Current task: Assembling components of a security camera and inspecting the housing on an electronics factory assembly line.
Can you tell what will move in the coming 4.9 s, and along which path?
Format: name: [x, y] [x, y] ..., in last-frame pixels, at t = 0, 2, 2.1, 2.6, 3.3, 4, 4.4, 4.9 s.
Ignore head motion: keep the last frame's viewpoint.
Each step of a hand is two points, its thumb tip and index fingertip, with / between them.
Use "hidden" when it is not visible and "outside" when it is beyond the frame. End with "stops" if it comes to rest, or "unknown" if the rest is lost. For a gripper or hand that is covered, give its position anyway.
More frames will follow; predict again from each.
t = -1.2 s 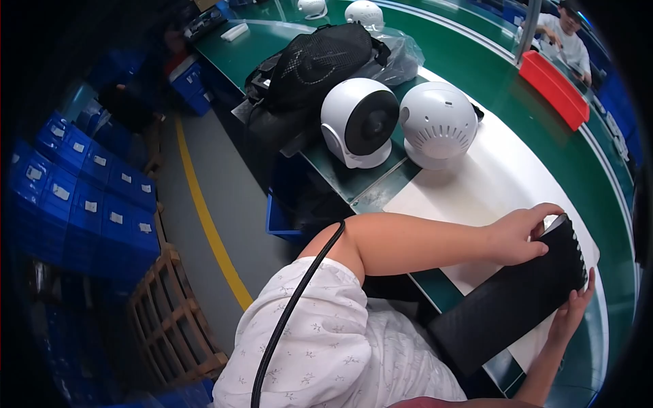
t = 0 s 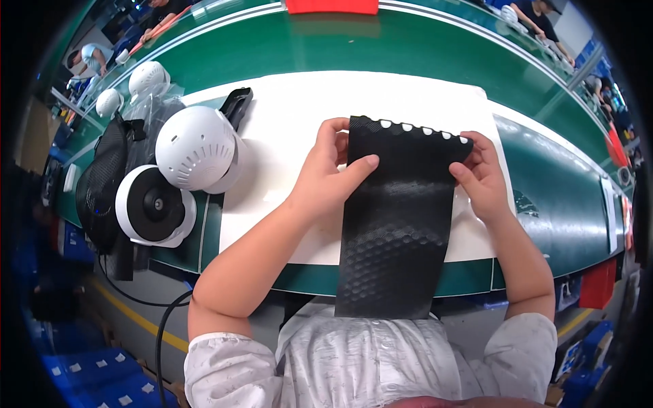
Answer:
black sheet of adhesive pads: [398, 214] [396, 219] [397, 219] [397, 228] [395, 237] [395, 238] [398, 237] [324, 255]
left hand: [374, 158]/[356, 125] [371, 160]/[355, 131] [372, 161]/[356, 132] [377, 170]/[358, 145] [380, 176]/[376, 157] [379, 173]/[369, 177] [385, 174]/[370, 173] [289, 239]/[276, 232]
right hand: [451, 168]/[459, 132] [446, 169]/[455, 132] [447, 170]/[455, 133] [451, 181]/[456, 145] [444, 185]/[447, 150] [443, 186]/[445, 152] [446, 187]/[451, 156] [459, 140]/[442, 119]

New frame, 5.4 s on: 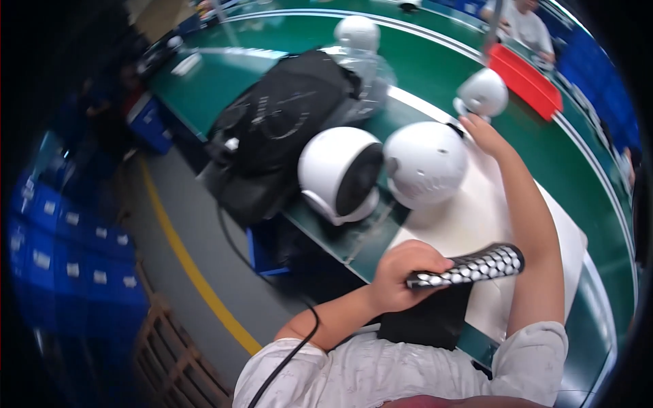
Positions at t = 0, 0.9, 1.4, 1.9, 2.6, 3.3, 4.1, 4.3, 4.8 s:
black sheet of adhesive pads: [439, 296] [420, 303] [479, 356] [460, 319] [457, 352] [479, 344] [487, 345] [485, 345] [491, 345]
white round camera with stand: [482, 95] [592, 249] [544, 307] [547, 298] stops
left hand: [442, 283]/[440, 270] [418, 265]/[405, 257] [483, 349]/[483, 338] [449, 293]/[441, 282] [432, 340]/[432, 329] [465, 338]/[467, 323] [472, 335]/[464, 327] [472, 334]/[465, 329] [481, 335]/[475, 330]
right hand: [457, 120]/[462, 115] [618, 251]/[613, 233] [576, 289]/[574, 271] [577, 305]/[575, 288] [578, 319]/[581, 305] [495, 348]/[519, 332] [506, 349]/[517, 351] [502, 346]/[518, 344] [526, 352]/[557, 355]

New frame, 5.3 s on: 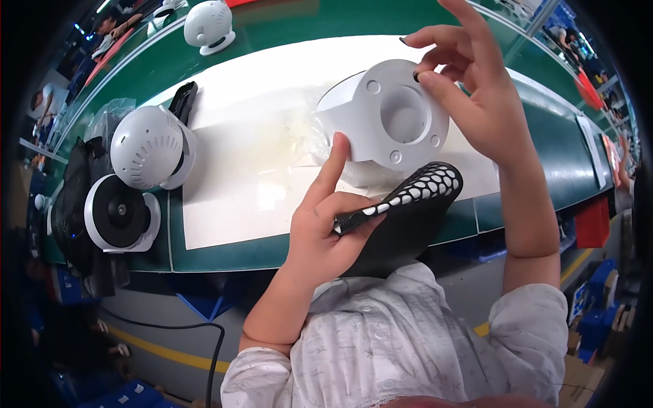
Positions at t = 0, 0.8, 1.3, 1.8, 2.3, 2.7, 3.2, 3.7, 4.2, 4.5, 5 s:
black sheet of adhesive pads: [403, 224] [402, 223] [397, 231] [393, 227] [393, 222] [395, 221] [372, 213] [369, 226] [372, 225] [379, 225] [381, 233]
white round camera with stand: [383, 117] [383, 117] [383, 117] [383, 117] [383, 117] [383, 117] [388, 58] [421, 10] [440, 7] stops
white round camera with stand: [209, 27] [209, 27] [209, 27] [209, 27] [209, 27] [209, 27] [209, 27] [209, 27] [209, 27] outside [371, 23]
left hand: [374, 214]/[369, 203] [376, 217]/[368, 208] [376, 213]/[367, 201] [371, 209]/[360, 198] [373, 210]/[360, 200] [371, 211]/[352, 207] [342, 221]/[321, 218] [332, 246]/[315, 238] [337, 250]/[327, 233] [343, 244]/[335, 231] [345, 243]/[331, 238]
right hand: [413, 80]/outside [388, 93]/[370, 28] [411, 151]/[410, 149] [408, 198]/[408, 162] [427, 163]/[433, 156] [436, 162]/[439, 142] [432, 54]/[418, 50] [441, 41]/[431, 35] [376, 31]/[368, 27] [344, 29]/[347, 15] [409, 39]/[396, 41]

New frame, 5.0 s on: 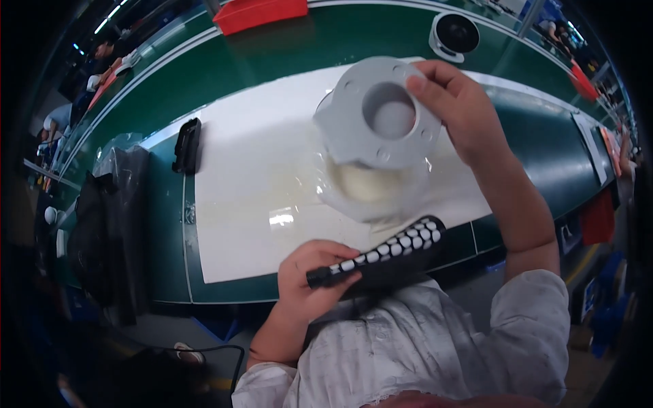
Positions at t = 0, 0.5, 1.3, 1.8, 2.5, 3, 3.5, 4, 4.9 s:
black sheet of adhesive pads: [388, 263] [379, 261] [387, 263] [374, 270] [389, 259] stops
white round camera with stand: [377, 114] [381, 161] stops
left hand: [355, 273]/[343, 270] [351, 262]/[338, 255] [354, 255]/[344, 258] [361, 255]/[347, 252] [362, 261]/[345, 265] [362, 260]/[343, 264] [360, 258]/[344, 256] [363, 259]/[348, 257] [362, 256]/[345, 251]
right hand: [411, 78]/[398, 78] [418, 254]/[427, 207] [409, 250]/[418, 231] [383, 261]/[386, 249] [417, 177]/[491, 104] [431, 126]/[453, 62] [382, 133]/[368, 55] [410, 188]/[405, 172] [398, 222]/[395, 201]

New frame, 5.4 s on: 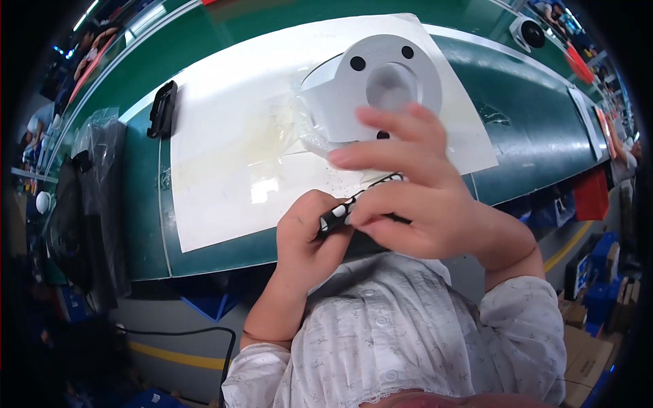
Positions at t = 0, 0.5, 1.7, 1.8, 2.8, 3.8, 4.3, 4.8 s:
black sheet of adhesive pads: [369, 226] [384, 211] [385, 217] [388, 216] [382, 217] [375, 213] [343, 204] [347, 206]
white round camera with stand: [370, 94] [370, 94] [370, 65] [369, 46] outside stops
left hand: [348, 220]/[344, 208] [350, 217]/[338, 214] [353, 223]/[342, 219] [355, 226]/[345, 218] [353, 225]/[340, 219] [346, 212]/[329, 201] [293, 195]/[276, 182] [310, 191]/[296, 184]
right hand: [380, 205]/[373, 206] [432, 128]/[432, 118] [372, 34]/[366, 24] [372, 14]/[367, 11] [368, 58]/[364, 43] [364, 54]/[361, 42] [361, 50]/[335, 48] [360, 177]/[330, 147]

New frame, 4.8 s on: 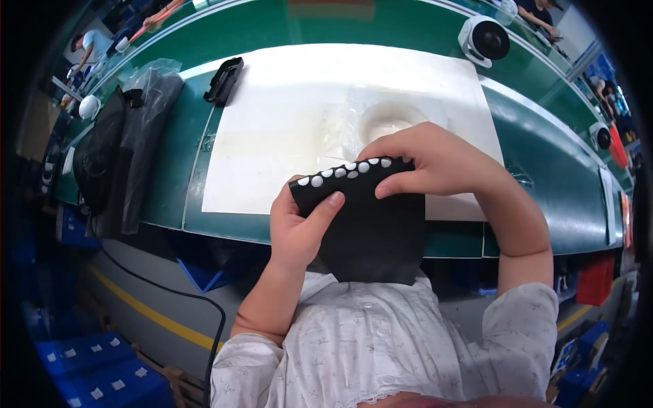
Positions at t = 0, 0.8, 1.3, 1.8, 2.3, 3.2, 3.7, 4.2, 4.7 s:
black sheet of adhesive pads: [365, 216] [364, 220] [368, 223] [371, 226] [373, 229] [368, 208] [382, 178] [380, 183] [376, 182]
left hand: [337, 193]/[327, 183] [341, 196]/[336, 184] [344, 198]/[341, 196] [348, 210]/[338, 206] [348, 212]/[346, 192] [317, 175]/[315, 175] [370, 97]/[357, 86] [364, 116]/[366, 100] [362, 115]/[365, 98]
right hand: [384, 194]/[366, 160] [383, 203]/[370, 161] [381, 195]/[368, 174] [383, 200]/[368, 183] [382, 204]/[367, 185] [400, 154]/[402, 150] [421, 120]/[422, 109] [419, 129]/[416, 106] [514, 373]/[495, 372]

